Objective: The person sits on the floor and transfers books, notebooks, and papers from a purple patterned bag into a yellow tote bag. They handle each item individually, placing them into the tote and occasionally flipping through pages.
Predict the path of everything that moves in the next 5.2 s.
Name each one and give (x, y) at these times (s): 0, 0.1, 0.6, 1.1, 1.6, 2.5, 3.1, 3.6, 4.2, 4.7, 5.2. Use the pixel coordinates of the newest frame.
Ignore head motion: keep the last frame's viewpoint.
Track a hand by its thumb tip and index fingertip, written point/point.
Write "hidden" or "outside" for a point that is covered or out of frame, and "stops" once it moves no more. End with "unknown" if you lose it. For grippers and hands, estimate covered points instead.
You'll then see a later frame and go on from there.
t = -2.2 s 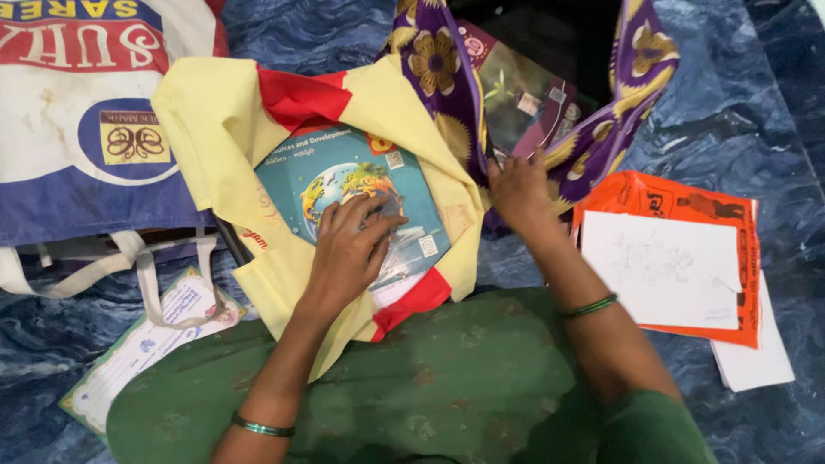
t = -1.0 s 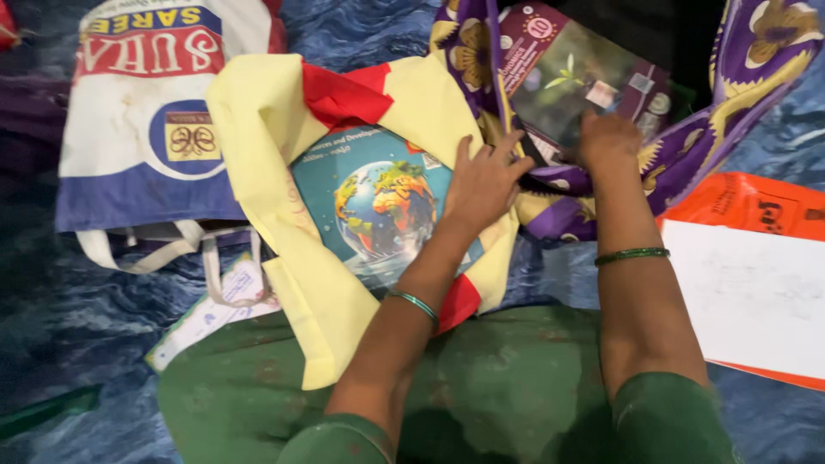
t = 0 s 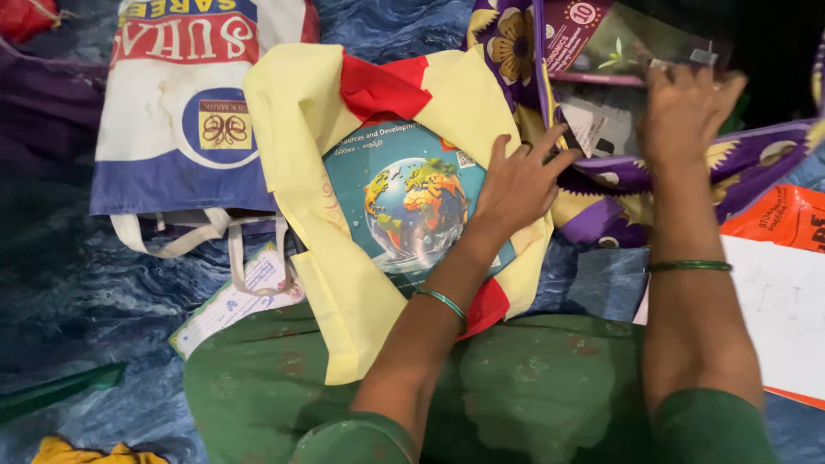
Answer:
maroon economics textbook: (632, 46) (635, 32) (700, 6) (448, 188) (435, 183) (412, 192) (429, 177) (441, 183) (473, 168) (535, 174) (492, 226)
purple floral bag: (644, 122) (655, 117) (651, 109) (653, 83) stops
left hand: (549, 187)/(571, 154) (554, 185)/(573, 149) (544, 181)/(558, 124) (380, 216)/(352, 172) (361, 228)/(318, 174) (380, 216)/(369, 187) (376, 213)/(374, 191) (383, 242)/(358, 205) (318, 202)/(272, 177) (305, 217)/(251, 170) (233, 203)/(175, 162)
right hand: (665, 101)/(652, 81) (682, 81)/(665, 67) outside (377, 306)/(357, 290) (496, 238)/(522, 199) (447, 282)/(431, 237) (399, 322)/(373, 274) (499, 242)/(530, 185) (516, 218)/(522, 203) (590, 231)/(590, 192) (528, 261)/(510, 247)

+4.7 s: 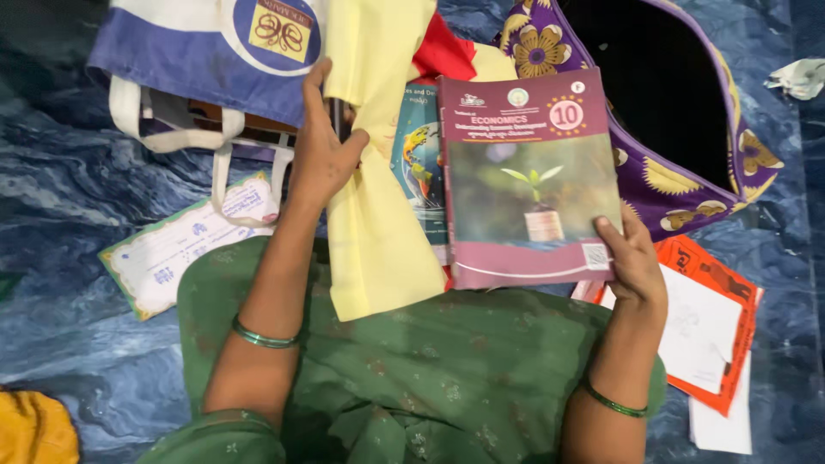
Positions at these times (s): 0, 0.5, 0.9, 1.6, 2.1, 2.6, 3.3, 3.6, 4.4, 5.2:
maroon economics textbook: (530, 178) (470, 214) (493, 176) (467, 151) (485, 179) stops
yellow tote bag: (393, 161) (409, 150) (414, 156) (427, 151) (445, 166) (449, 158) (451, 163) (457, 160) (479, 163) (479, 163)
purple floral bag: (651, 116) (651, 116) (651, 116) (651, 116) (651, 116) (651, 116) (651, 116) (651, 116) (651, 116) (629, 149)
left hand: (363, 137)/(325, 67) (333, 86)/(283, 16) (386, 119)/(366, 36) (377, 105)/(344, 44) (394, 132)/(328, 73) (443, 206)/(489, 176) (407, 186)/(441, 153) (474, 251)/(505, 234) (478, 260)/(507, 230) (559, 180)/(591, 169)
right hand: (598, 219)/(594, 194) (528, 240)/(508, 227) (553, 210)/(549, 189) (511, 242)/(542, 166) (592, 220)/(600, 190) (532, 205)/(515, 209) (556, 210)/(562, 192) (519, 290)/(514, 254) (622, 204)/(644, 174) (575, 213)/(567, 209)

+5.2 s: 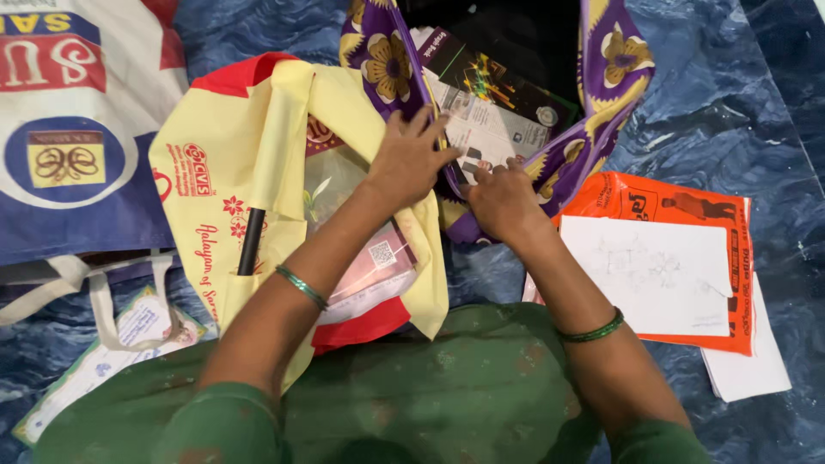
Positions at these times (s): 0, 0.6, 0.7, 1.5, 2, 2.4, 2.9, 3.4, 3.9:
folded newspaper: (487, 129) (462, 118) (457, 124) (499, 78) (563, 62) (566, 149) (664, 255) (670, 290) (643, 281)
purple floral bag: (503, 103) (509, 118) (505, 120) (502, 131) (453, 117) (472, 134) stops
left hand: (435, 171)/(463, 146) (440, 182)/(440, 161) (437, 182)/(437, 164) (437, 171)/(435, 156) (437, 180)/(440, 146) (387, 269)/(401, 245) (376, 290)/(390, 278) (385, 296)/(395, 283) (387, 297)/(397, 285)
right hand: (479, 194)/(473, 190) (469, 165)/(486, 105) (465, 173)/(486, 100) (531, 68)/(538, 52) (624, 127)/(651, 91) (642, 171)/(663, 140) (756, 261)/(782, 237) (644, 279)/(662, 258) (634, 340)/(673, 344)

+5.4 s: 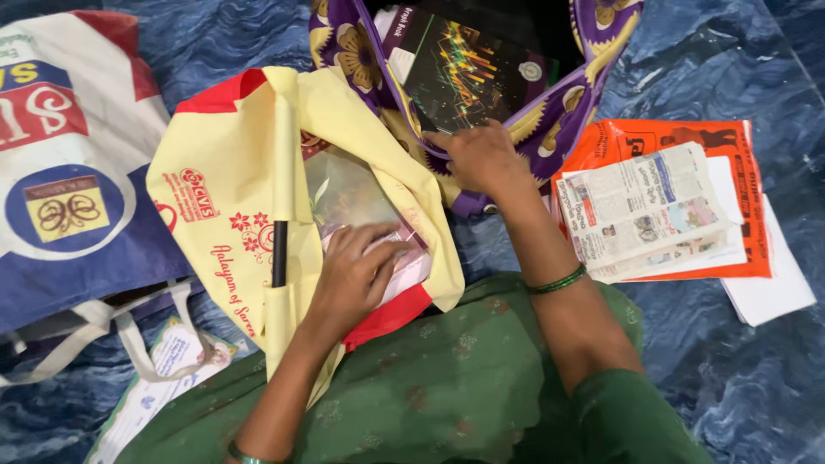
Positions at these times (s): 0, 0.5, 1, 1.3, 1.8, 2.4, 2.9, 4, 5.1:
black and purple graph book: (467, 71) (467, 71) (463, 80) (465, 78) (466, 51) outside (479, 39) (379, 191) (340, 245)
yellow tote bag: (303, 213) (303, 213) (303, 213) (303, 213) (303, 213) (303, 213) (303, 213) (219, 243) (198, 257)
purple floral bag: (477, 90) (487, 93) (481, 106) (484, 106) (489, 94) (481, 84) (484, 63) stops
left hand: (396, 260)/(407, 245) (425, 171)/(411, 142) (417, 172)/(411, 153) (415, 173)/(409, 149) (417, 175)/(417, 149) (424, 166)/(423, 125) (345, 248)/(350, 221) (159, 268)/(127, 216) (153, 308)/(119, 225)
right hand: (451, 168)/(426, 133) (432, 145)/(434, 150) (442, 145)/(455, 90) (460, 145)/(448, 89) (480, 97)/(460, 67) outside (548, 92)/(568, 35) (474, 136)/(483, 125) (363, 163)/(364, 132)

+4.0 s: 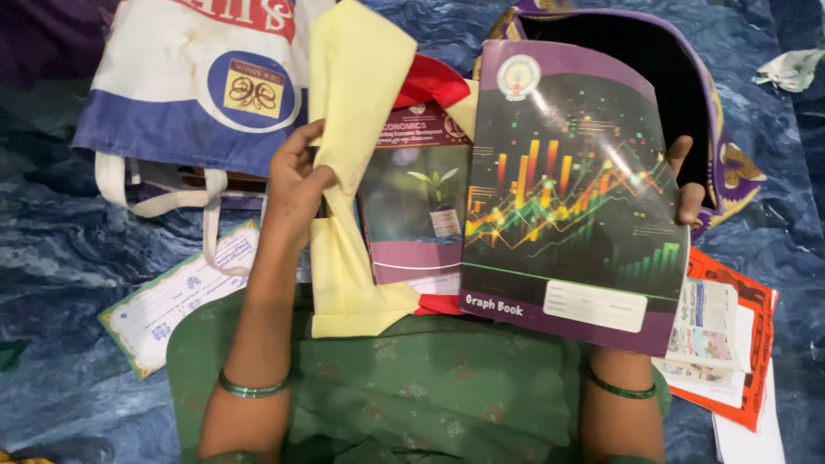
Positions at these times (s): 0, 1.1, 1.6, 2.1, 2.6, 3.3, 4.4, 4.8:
black and purple graph book: (574, 196) (453, 233) (427, 206) (438, 200) (465, 193) (437, 187) stops
yellow tote bag: (374, 180) (387, 178) (398, 178) (403, 183) (427, 188) (449, 184) (436, 189) (439, 188)
left hand: (331, 173)/(330, 123) (346, 197)/(361, 125) (342, 182)/(343, 117) (328, 172)/(322, 125) (457, 244)/(478, 203) (482, 289)/(504, 246) (483, 270)/(497, 243) (461, 267)/(485, 242)
right hand: (643, 195)/(649, 191) (493, 181)/(497, 160) (487, 242)/(506, 183) (504, 200)/(519, 154) (511, 242)/(521, 208) (542, 240)/(584, 176) (519, 284)/(513, 282) (531, 257)/(522, 243)

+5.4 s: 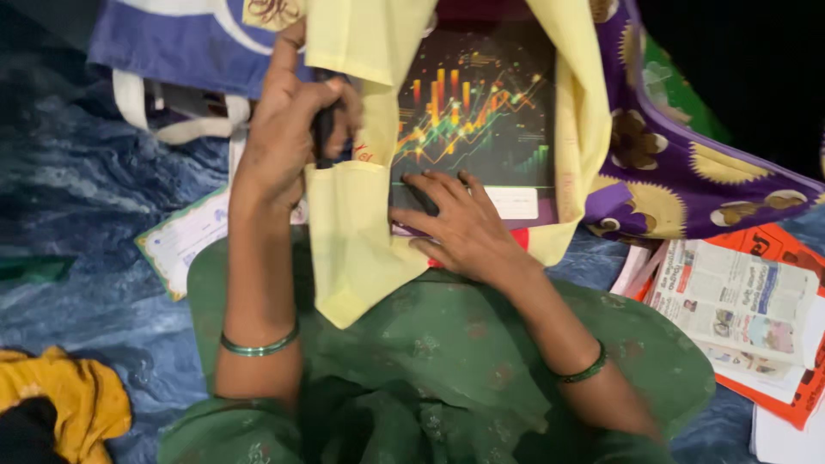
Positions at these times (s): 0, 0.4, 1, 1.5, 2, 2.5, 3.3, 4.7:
green illustrated notebook: (670, 97) (670, 97) (670, 97) (670, 97) (670, 97) (672, 119) (685, 101) (648, 66)
yellow tote bag: (445, 142) (459, 134) (469, 119) (485, 134) stops
purple floral bag: (703, 122) (703, 122) (703, 122) (703, 122) (699, 133) (681, 165) (693, 158) outside
left hand: (334, 90)/(319, 27) (381, 250)/(338, 167) (353, 242)/(312, 159) (518, 228)/(552, 173) (514, 226)/(531, 184) (534, 210)/(569, 168) (590, 155)/(604, 141) (493, 96)/(504, 68)
right hand: (415, 239)/(398, 210) (410, 239)/(399, 207) (519, 172)/(533, 121) (699, 121)/(720, 91) (593, 154)/(590, 143) (635, 155)/(631, 127) (626, 142)/(641, 119) (683, 143)/(715, 85)

